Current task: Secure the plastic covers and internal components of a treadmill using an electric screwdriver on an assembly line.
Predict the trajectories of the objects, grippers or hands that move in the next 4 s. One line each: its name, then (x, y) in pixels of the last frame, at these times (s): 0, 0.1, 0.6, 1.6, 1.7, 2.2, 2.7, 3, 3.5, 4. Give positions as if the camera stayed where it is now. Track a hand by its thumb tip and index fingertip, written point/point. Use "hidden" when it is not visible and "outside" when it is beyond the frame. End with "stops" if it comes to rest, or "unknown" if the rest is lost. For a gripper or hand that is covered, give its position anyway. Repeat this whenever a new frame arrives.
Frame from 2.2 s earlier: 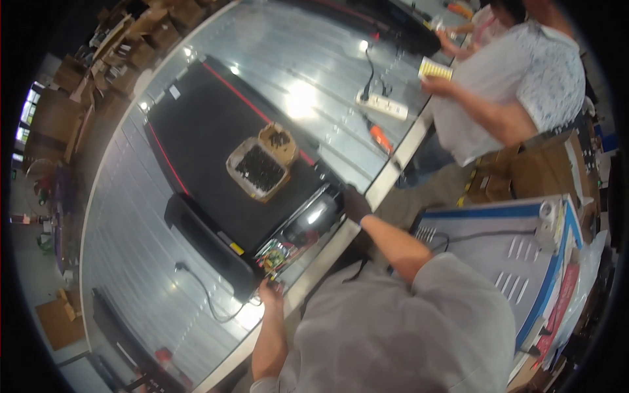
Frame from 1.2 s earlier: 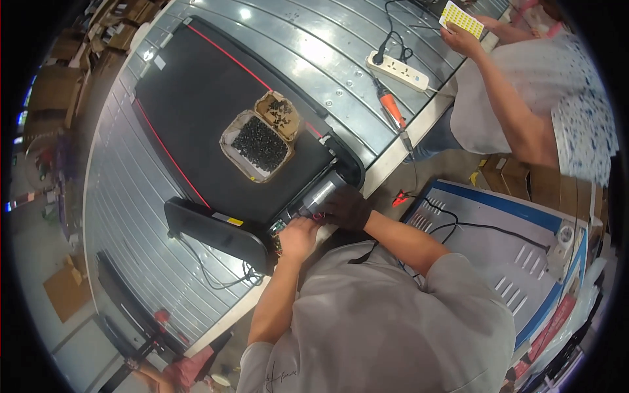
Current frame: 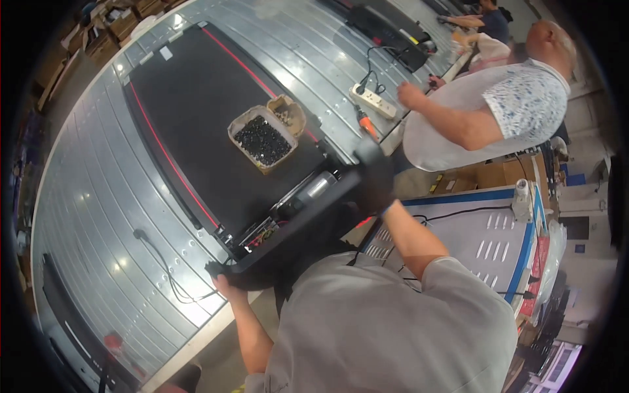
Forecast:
black plastic motor cover: (300, 224) (307, 239) (308, 225) (290, 216) (287, 222) (287, 224) (283, 215) (277, 207) (297, 200) (292, 209)
left hand: (214, 278)/(217, 262) (229, 291)/(222, 280) (252, 293)/(232, 290) (222, 262)/(210, 269) (218, 250)/(210, 260) (216, 241)/(212, 249) (212, 239)/(212, 251) (229, 228)/(202, 219) (304, 227)/(313, 204) (309, 229)/(318, 210)
right hand: (347, 189)/(345, 179) (394, 167)/(381, 171) (391, 172)/(376, 182) (335, 167)/(342, 162) (317, 166)/(329, 152) (315, 160)/(324, 159) (327, 164)/(329, 161) (329, 194)/(335, 174) (325, 205)/(329, 181) (323, 170)/(327, 168)

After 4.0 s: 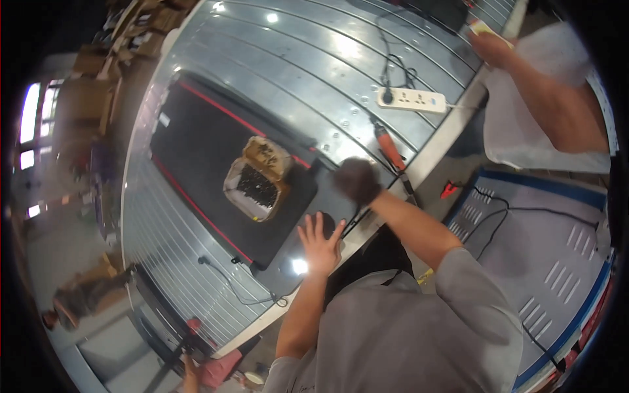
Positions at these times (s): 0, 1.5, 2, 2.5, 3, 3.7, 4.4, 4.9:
black plastic motor cover: (310, 228) (301, 246) stops
orange electric screwdriver: (389, 149) (386, 290) (391, 291) (317, 313) (279, 322) (244, 314) (240, 284) (244, 283)
small black screw: hidden hidden hidden (283, 280) (257, 295) (222, 294) (256, 265) hidden
left hand: (339, 240)/(343, 221) (263, 182)/(266, 179) (254, 182)/(256, 175) (273, 279)/(276, 272) (249, 292)/(255, 292) (218, 291)/(221, 291) (256, 261)/(263, 263) (251, 275)/(254, 275)
right hand: (338, 178)/(342, 174) (380, 301)/(382, 284) (383, 300)/(385, 283) (321, 324)/(322, 307) (286, 331)/(289, 316) (248, 324)/(250, 310) (233, 282)/(240, 280) (236, 282)/(243, 278)

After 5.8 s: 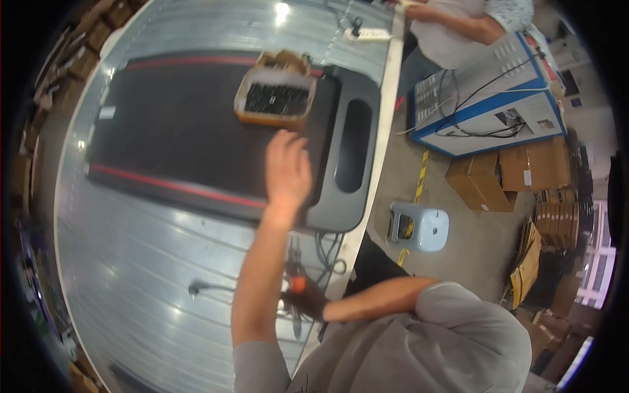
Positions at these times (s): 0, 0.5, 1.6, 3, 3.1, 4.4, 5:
orange electric screwdriver: (297, 283) (372, 241) (415, 228) (389, 229) (391, 226) (431, 200) (443, 185)
small black screw: hidden hidden (369, 204) (351, 216) hidden hidden hidden
left hand: (313, 149)/(311, 134) (289, 117)/(283, 113) (359, 202)/(364, 202) (340, 219)/(345, 215) (350, 224)/(350, 225) (285, 130)/(282, 126) (277, 128)/(274, 127)
right hand: (285, 292)/(287, 284) (352, 256)/(364, 237) (423, 250)/(418, 225) (400, 242)/(389, 230) (403, 241)/(391, 229) (427, 214)/(430, 201) (440, 196)/(439, 187)

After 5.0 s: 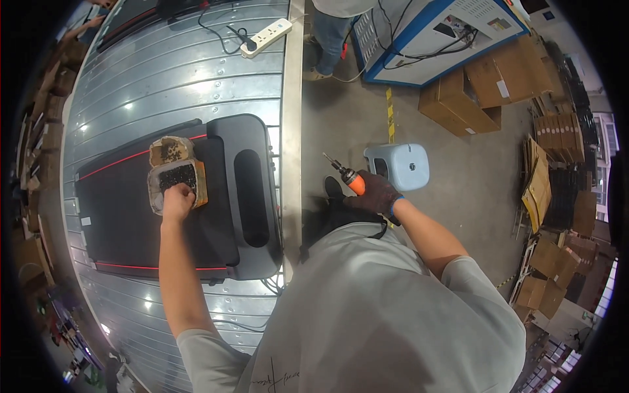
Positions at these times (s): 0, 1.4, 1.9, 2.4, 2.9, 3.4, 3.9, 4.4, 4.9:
orange electric screwdriver: (355, 183) (326, 173) (338, 164) (341, 167) (305, 172) (304, 171) (306, 169) (319, 144) (308, 123)
small black screw: hidden (272, 177) (284, 171) (289, 174) (267, 169) hidden hidden hidden hidden
left hand: (192, 195)/(190, 192) (267, 179)/(272, 177) (280, 171)/(283, 171) (289, 174)/(290, 169) (265, 177)/(266, 171) (264, 170)/(247, 151) (267, 184)/(249, 154) (191, 195)/(187, 193) (186, 191)/(185, 191)
right hand: (348, 201)/(354, 182) (338, 189)/(328, 170) (350, 178)/(335, 163) (354, 182)/(336, 172) (315, 183)/(307, 173) (315, 180)/(307, 169) (315, 176)/(309, 169) (325, 159)/(322, 143) (308, 138)/(309, 121)

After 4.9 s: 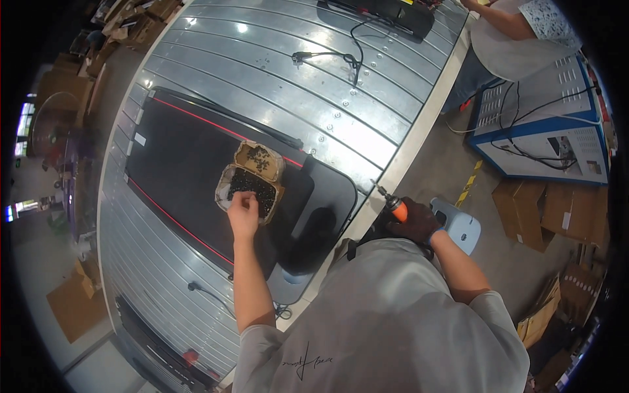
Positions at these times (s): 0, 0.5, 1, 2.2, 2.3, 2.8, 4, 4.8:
orange electric screwdriver: (397, 209) (375, 191) (398, 134) (330, 138) (328, 139) (327, 135) (469, 127) (491, 97)
cardboard box of screws: (251, 186) (251, 186) (251, 186) (251, 186) (251, 186) (244, 183) (241, 174) (327, 54)
small black screw: hidden (317, 191) (339, 157) (310, 171) (310, 170) hidden hidden hidden
left hand: (253, 199)/(252, 198) (311, 195)/(317, 192) (334, 163)/(338, 159) (312, 184)/(314, 174) (316, 180)/(319, 172) (286, 166)/(281, 164) (239, 217)/(239, 216) (310, 106)/(312, 103)
right hand: (390, 225)/(398, 206) (383, 213)/(375, 186) (412, 152)/(395, 137) (346, 137)/(334, 141) (344, 136)/(333, 140) (339, 130)/(333, 134) (462, 139)/(465, 128) (489, 111)/(487, 102)

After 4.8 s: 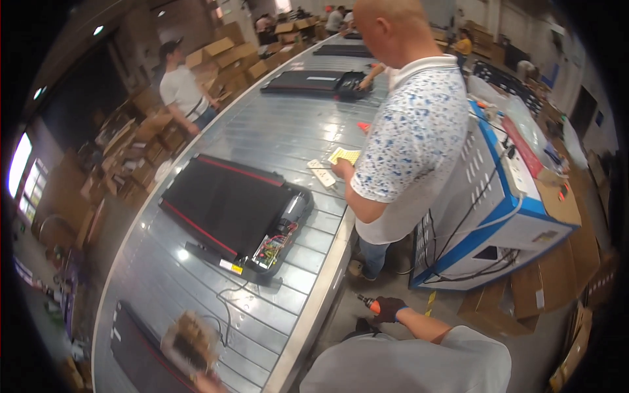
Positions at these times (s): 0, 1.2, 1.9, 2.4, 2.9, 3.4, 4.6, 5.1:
orange electric screwdriver: (374, 307) (344, 251) (317, 208) stops
cardboard box of screws: (190, 345) (251, 243) stops
black treadmill with red stripes: (234, 211) (234, 211) (228, 214) (228, 233) (233, 241) stops
left hand: (198, 367)/(200, 365) (289, 290)/(290, 288) (269, 295)/(269, 292) (268, 321)/(271, 318) (290, 319)/(294, 327) (304, 284)/(299, 291) (301, 287)/(298, 289) (282, 318)/(290, 317)
right hand: (375, 322)/(378, 307) (343, 263)/(347, 248) (309, 218)/(311, 218) (313, 245)/(313, 244) (318, 265)/(319, 252) (307, 282)/(307, 279) (305, 277)/(306, 273) (303, 276)/(304, 274)

